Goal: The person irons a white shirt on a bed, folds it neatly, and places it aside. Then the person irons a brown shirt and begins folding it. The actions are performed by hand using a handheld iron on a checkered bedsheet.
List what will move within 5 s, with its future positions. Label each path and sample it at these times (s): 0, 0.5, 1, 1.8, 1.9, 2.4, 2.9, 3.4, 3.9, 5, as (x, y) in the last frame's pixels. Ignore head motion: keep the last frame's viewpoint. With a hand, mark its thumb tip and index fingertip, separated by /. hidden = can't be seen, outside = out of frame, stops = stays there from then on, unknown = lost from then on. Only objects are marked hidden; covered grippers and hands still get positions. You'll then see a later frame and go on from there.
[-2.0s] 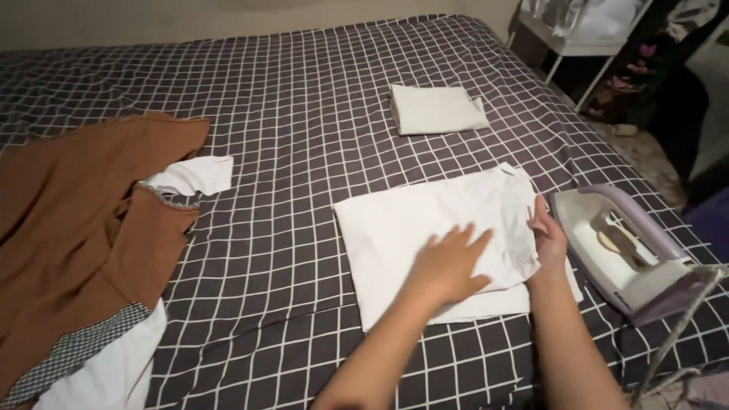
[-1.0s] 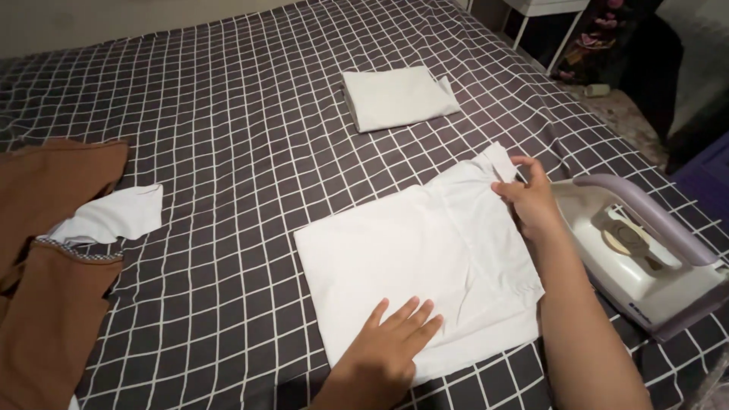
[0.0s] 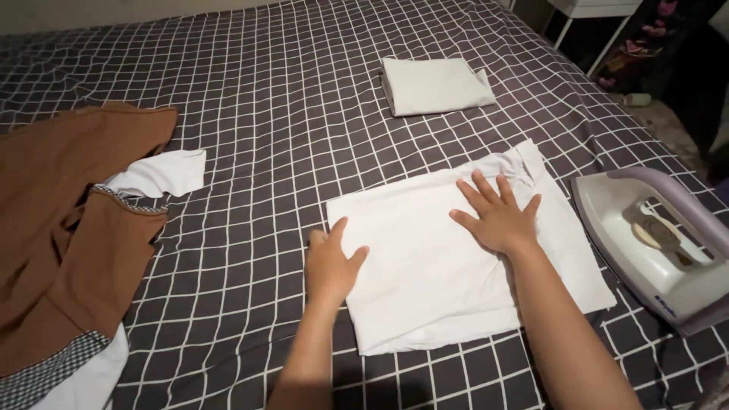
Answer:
white folded shirt: (453, 253) (461, 252) (421, 255) (400, 252) (413, 250) (441, 236) (451, 247) (444, 256) (441, 258) (337, 240)
left hand: (367, 252)/(344, 223) (374, 290)/(359, 239) (319, 278)/(303, 220) (319, 269)/(287, 199) (348, 254)/(309, 180) (530, 246)/(490, 191) (482, 336)/(480, 282) (470, 222)/(476, 189) (466, 180)/(468, 154) (267, 235)/(264, 238)
right hand: (453, 210)/(460, 185) (423, 289)/(413, 260) (378, 211)/(376, 182) (379, 204)/(374, 183) (382, 218)/(377, 194) (538, 235)/(510, 239) (512, 286)/(503, 252) (492, 284)/(493, 261) (490, 282)/(489, 257) (491, 274)/(496, 250)

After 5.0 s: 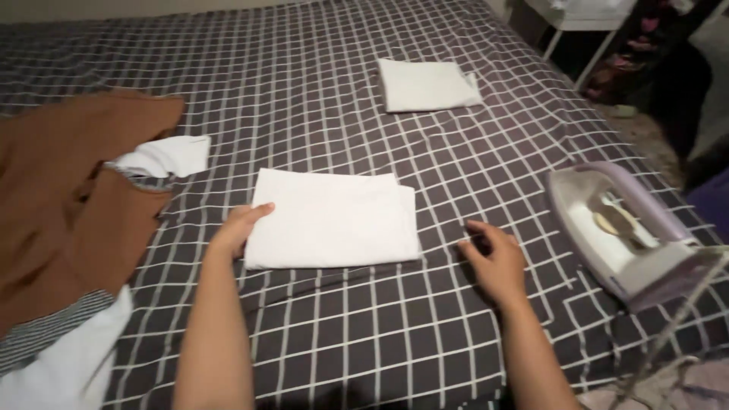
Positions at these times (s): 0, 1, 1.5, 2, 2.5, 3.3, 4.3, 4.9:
white folded shirt: (333, 219) (346, 206) (358, 203) (357, 195) (359, 204) (359, 204) (352, 207) (353, 219)
left hand: (271, 210)/(268, 215) (270, 193)/(260, 178) (291, 193)/(283, 178) (337, 210)/(339, 194) (328, 204)/(326, 185) (322, 199)/(318, 178) (291, 196)/(280, 176) (298, 239)/(291, 209)
right hand: (462, 247)/(468, 227) (395, 206)/(396, 186) (413, 188)/(426, 152) (339, 205)/(333, 184) (349, 206)/(365, 183) (367, 195)/(388, 174) (397, 192)/(434, 177) (405, 235)/(416, 210)

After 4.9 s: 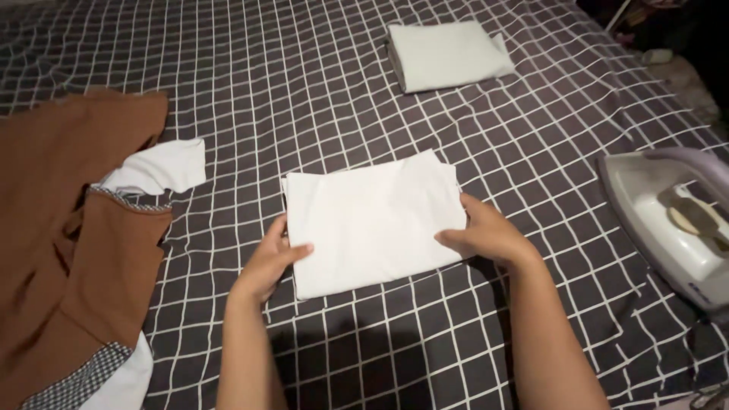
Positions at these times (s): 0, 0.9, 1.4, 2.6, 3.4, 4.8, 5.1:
white folded shirt: (374, 225) (450, 41) (442, 46) (440, 56) (436, 60) stops
left hand: (310, 251)/(298, 213) (408, 58)/(414, 47) (396, 70)/(384, 46) (438, 102)/(412, 61) (416, 114)/(393, 77) (369, 229)/(343, 205) (285, 240)/(252, 225)
right hand: (439, 244)/(446, 211) (514, 47)/(526, 32) (509, 56)/(520, 32) (443, 90)/(455, 56) (465, 102)/(476, 71) (428, 215)/(431, 188) (413, 221)/(414, 193)

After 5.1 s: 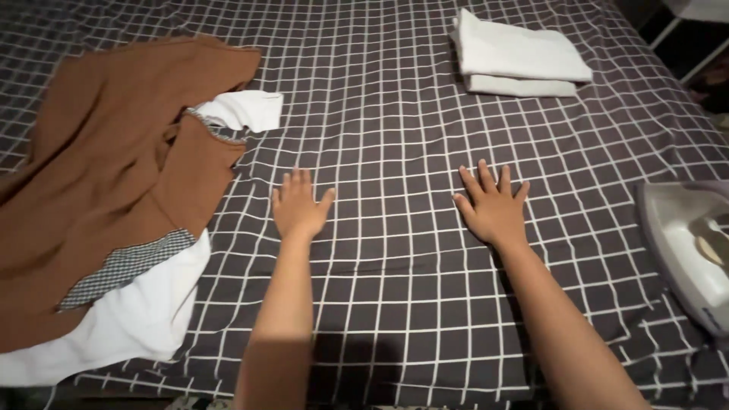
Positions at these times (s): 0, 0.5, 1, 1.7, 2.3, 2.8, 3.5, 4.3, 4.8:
brown shirt with checkered trim: (114, 154) (114, 154) (47, 195) (33, 172) (170, 213) (213, 268) (358, 179) (404, 130) (438, 75)
left hand: (334, 191)/(306, 173) (283, 201)/(261, 182) (183, 212)/(152, 195) (221, 182)/(205, 185) (423, 278)/(425, 275) (487, 347)/(501, 339) (170, 33)/(189, 2) outside unknown
right hand: (457, 197)/(462, 173) (352, 216)/(354, 191) (334, 226)/(332, 200) (337, 231)/(331, 199) (365, 202)/(371, 174) (391, 177)/(399, 159) (586, 104)/(589, 98) outside unknown

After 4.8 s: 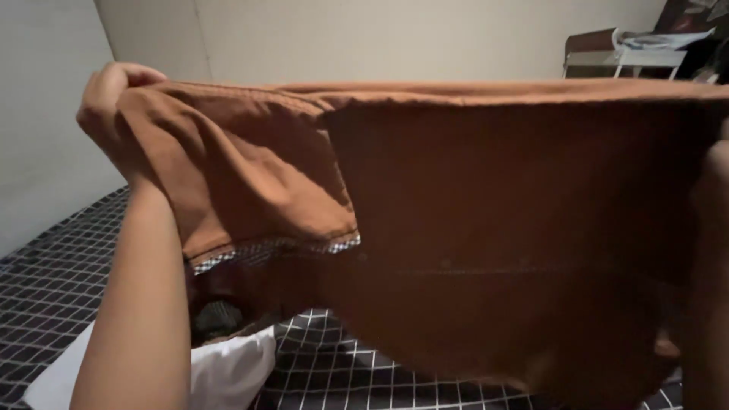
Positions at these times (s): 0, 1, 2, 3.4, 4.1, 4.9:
brown shirt with checkered trim: (439, 228) (437, 330) (431, 347) (436, 349) stops
left hand: (155, 82)/(163, 89) (307, 233)/(307, 232) (317, 259)/(313, 266) (361, 275)/(352, 263) (339, 342)/(332, 322) (257, 361)/(251, 367)

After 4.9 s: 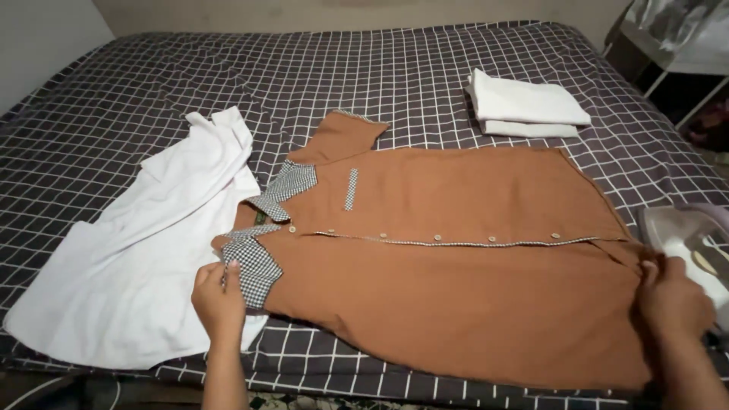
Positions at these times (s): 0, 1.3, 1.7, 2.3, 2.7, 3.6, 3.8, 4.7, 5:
brown shirt with checkered trim: (439, 248) (416, 229) (431, 222) (437, 229) (449, 224) (446, 227) (447, 227) (447, 236) (445, 237)
left hand: (235, 268)/(231, 274) (281, 135)/(281, 132) (320, 161)/(296, 144) (339, 246)/(334, 222) (250, 275)/(237, 260) (286, 275)/(274, 243) (294, 262)/(279, 236) (270, 252)/(277, 245) (247, 277)/(246, 261)
right hand: (646, 269)/(659, 273) (572, 133)/(577, 133) (513, 145)/(529, 121) (515, 235)/(523, 206) (530, 259)/(541, 240) (344, 315)/(337, 315) (345, 320)/(346, 309) (355, 310)/(348, 301) (383, 293)/(350, 304)

